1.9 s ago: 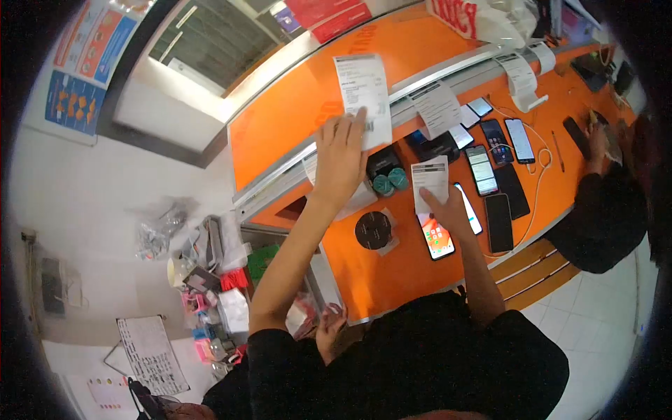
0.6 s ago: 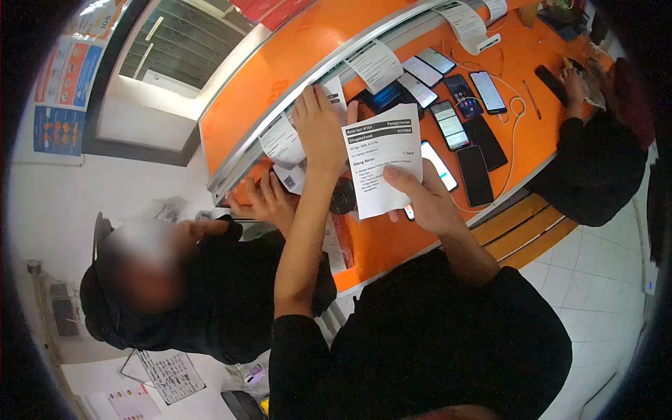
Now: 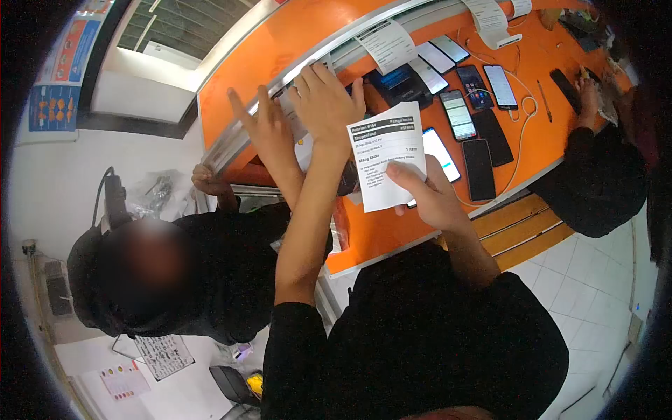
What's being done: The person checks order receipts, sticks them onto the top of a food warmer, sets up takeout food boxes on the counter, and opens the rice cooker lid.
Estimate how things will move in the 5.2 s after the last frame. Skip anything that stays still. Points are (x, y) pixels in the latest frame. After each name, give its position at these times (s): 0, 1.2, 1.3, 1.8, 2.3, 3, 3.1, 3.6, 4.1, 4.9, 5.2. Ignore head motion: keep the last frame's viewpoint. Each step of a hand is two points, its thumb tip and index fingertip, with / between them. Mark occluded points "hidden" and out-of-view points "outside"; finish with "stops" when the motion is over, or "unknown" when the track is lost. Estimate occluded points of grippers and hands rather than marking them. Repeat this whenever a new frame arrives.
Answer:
long white order receipt: (324, 65) (340, 75) (340, 75) (340, 75) (340, 75) hidden hidden hidden hidden hidden hidden
order receipt with black header stripes: (388, 157) (434, 188) (422, 200) (416, 261) (367, 359) outside outside outside outside (196, 417) outside
left hand: (359, 83)/(326, 75) (409, 193)/(411, 188) (406, 207)/(405, 206) (410, 260)/(406, 259) (361, 359)/(363, 362) outside outside outside outside outside outside
right hand: (390, 162)/(378, 163) (432, 201)/(432, 192) (420, 212)/(420, 207) (427, 157)/(424, 170) (387, 319)/(387, 314) outside outside outside outside (188, 414)/(181, 412) (180, 418)/(178, 419)

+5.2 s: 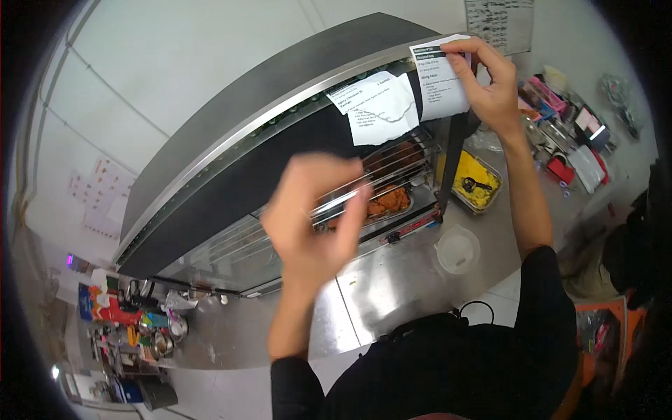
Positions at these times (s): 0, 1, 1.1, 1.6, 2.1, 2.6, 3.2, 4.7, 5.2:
order receipt with black header stripes: (441, 79) (327, 126) (311, 133) (314, 137) (300, 149) stops
crumpled white order receipt: (382, 126) (268, 169) (267, 171) (259, 174) (256, 182) (265, 176) (259, 182) (265, 185) (267, 184)
short torn order receipt: (373, 98) (261, 151) (260, 152) (252, 156) (245, 161) (246, 163) (246, 164) stops
left hand: (359, 185)/(351, 170) (254, 174)/(248, 151) (255, 173)/(248, 151) (246, 178)/(230, 164) (245, 187)/(253, 193) (254, 198)/(263, 204) (253, 200)/(264, 205) (270, 210)/(278, 210) (275, 210)/(283, 210)
right hand: (453, 58)/(447, 50) (345, 125)/(334, 94) (336, 133)/(325, 102) (338, 130)/(327, 96) (258, 157)/(253, 147) unknown

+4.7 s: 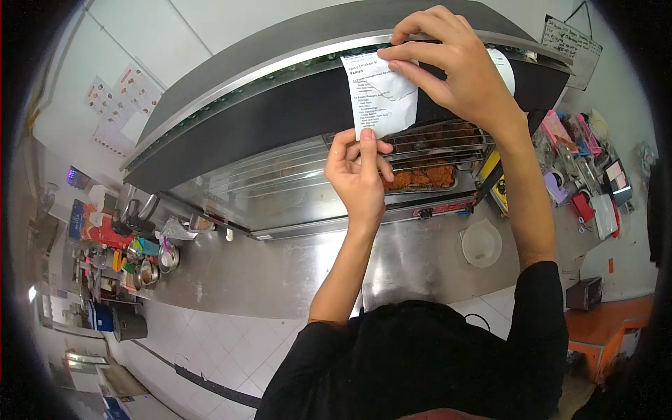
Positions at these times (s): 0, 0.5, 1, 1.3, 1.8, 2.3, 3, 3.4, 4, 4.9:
crumpled white order receipt: (381, 101) (382, 101) (381, 100) (378, 102) (380, 102) (379, 106) (373, 109) (369, 99) (310, 75) (333, 96)
short torn order receipt: (382, 73) (381, 73) (382, 72) (386, 77) (373, 65) (365, 66) (366, 72) (370, 71) (344, 91) (383, 62)
left hand: (368, 131)/(372, 136) (369, 134)/(375, 138) (368, 132)/(374, 135) (369, 128)/(374, 131) (369, 130)/(376, 134) (369, 133)/(376, 137) (377, 126)/(356, 122) (364, 99)/(354, 67) (327, 87)/(323, 62) (369, 85)/(338, 62)
right hand: (400, 66)/(394, 53) (400, 66)/(393, 54) (402, 65)/(395, 55) (397, 69)/(387, 56) (371, 74)/(387, 58) (365, 73)/(367, 60) (372, 69)/(368, 57) (388, 73)/(389, 61) (374, 86)/(372, 67) (601, 364)/(595, 346)

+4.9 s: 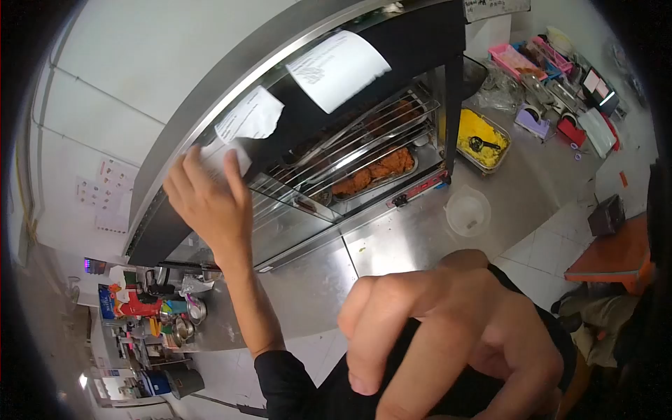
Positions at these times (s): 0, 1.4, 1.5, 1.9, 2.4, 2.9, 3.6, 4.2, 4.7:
crumpled white order receipt: (226, 160) (200, 161) (200, 161) hidden hidden hidden hidden hidden hidden
left hand: (228, 150)/(199, 146) (278, 341)/(267, 337) (290, 368)/(284, 366) (282, 415)/(286, 415) outside (241, 406)/(245, 408) (157, 357)/(158, 356) (124, 297)/(125, 296) (127, 301)/(128, 298)
right hand: outside (360, 334)/(365, 322) (365, 341)/(368, 328) (269, 378)/(272, 370) (223, 372)/(225, 367) (165, 354)/(164, 350) (127, 303)/(123, 299) (127, 303)/(123, 300) (130, 307)/(127, 305)

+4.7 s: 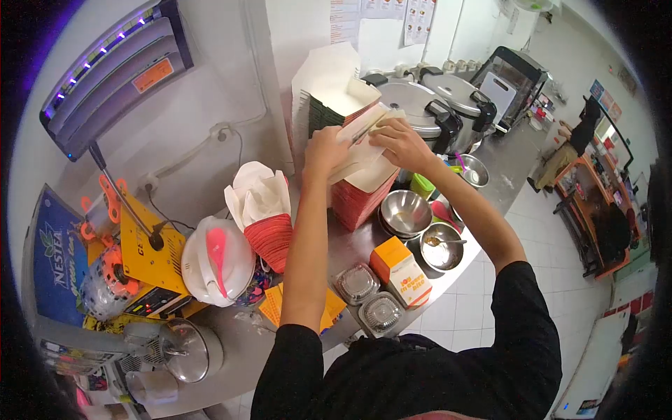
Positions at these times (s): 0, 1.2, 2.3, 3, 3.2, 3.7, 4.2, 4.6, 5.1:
red and white takeout box: hidden hidden (388, 325) (471, 250) (499, 208) (502, 145) stops
red and white takeout box: hidden hidden (425, 336) (481, 272) (491, 224) (510, 188) (531, 145) (530, 128) (530, 128)
red and white takeout box: hidden hidden (538, 317) (547, 235) (550, 191) (550, 152) (553, 126) (556, 126) (564, 116)
left hand: (349, 139)/(345, 135) (359, 135)/(356, 132) (516, 265)/(520, 273) (529, 201)/(531, 209) (531, 169)/(531, 174) (526, 139)/(533, 148) (535, 125)/(542, 132) (538, 118)/(544, 125) (558, 108)/(556, 114)
right hand: (387, 149)/(373, 140) (382, 114)/(379, 106) (531, 282)/(542, 268) (562, 206)/(564, 204) (554, 174)/(553, 171) (537, 131)/(534, 122) (549, 114)/(548, 114) (544, 106)/(544, 101) (550, 119)/(548, 125)

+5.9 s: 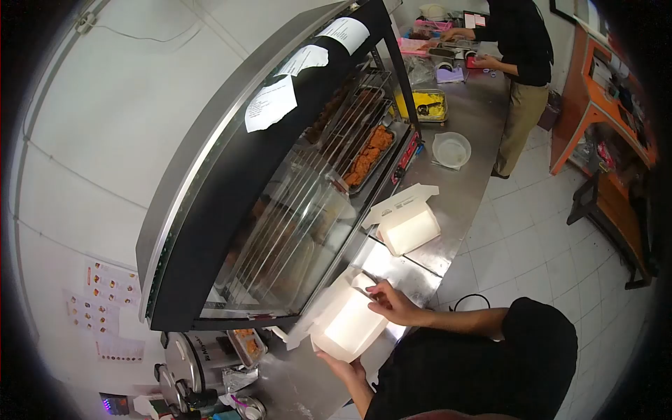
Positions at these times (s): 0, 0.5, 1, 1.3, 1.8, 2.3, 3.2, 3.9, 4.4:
red and white takeout box: (407, 225) (407, 225) (407, 225) (407, 225) (421, 196) (408, 289) outside outside outside
red and white takeout box: (349, 320) (348, 317) (346, 323) (330, 369) (326, 362) (319, 361) stops
left hand: (316, 356)/(324, 337) (325, 352)/(335, 331) (326, 360)/(326, 348) (317, 402)/(317, 386) (316, 385)/(324, 377) (328, 403)/(331, 401) outside outside outside
right hand: (371, 308)/(372, 294) (384, 313)/(383, 307) (377, 303)/(376, 301) (372, 275)/(377, 266) (413, 254)/(412, 228) (371, 331)/(383, 316) outside outside outside

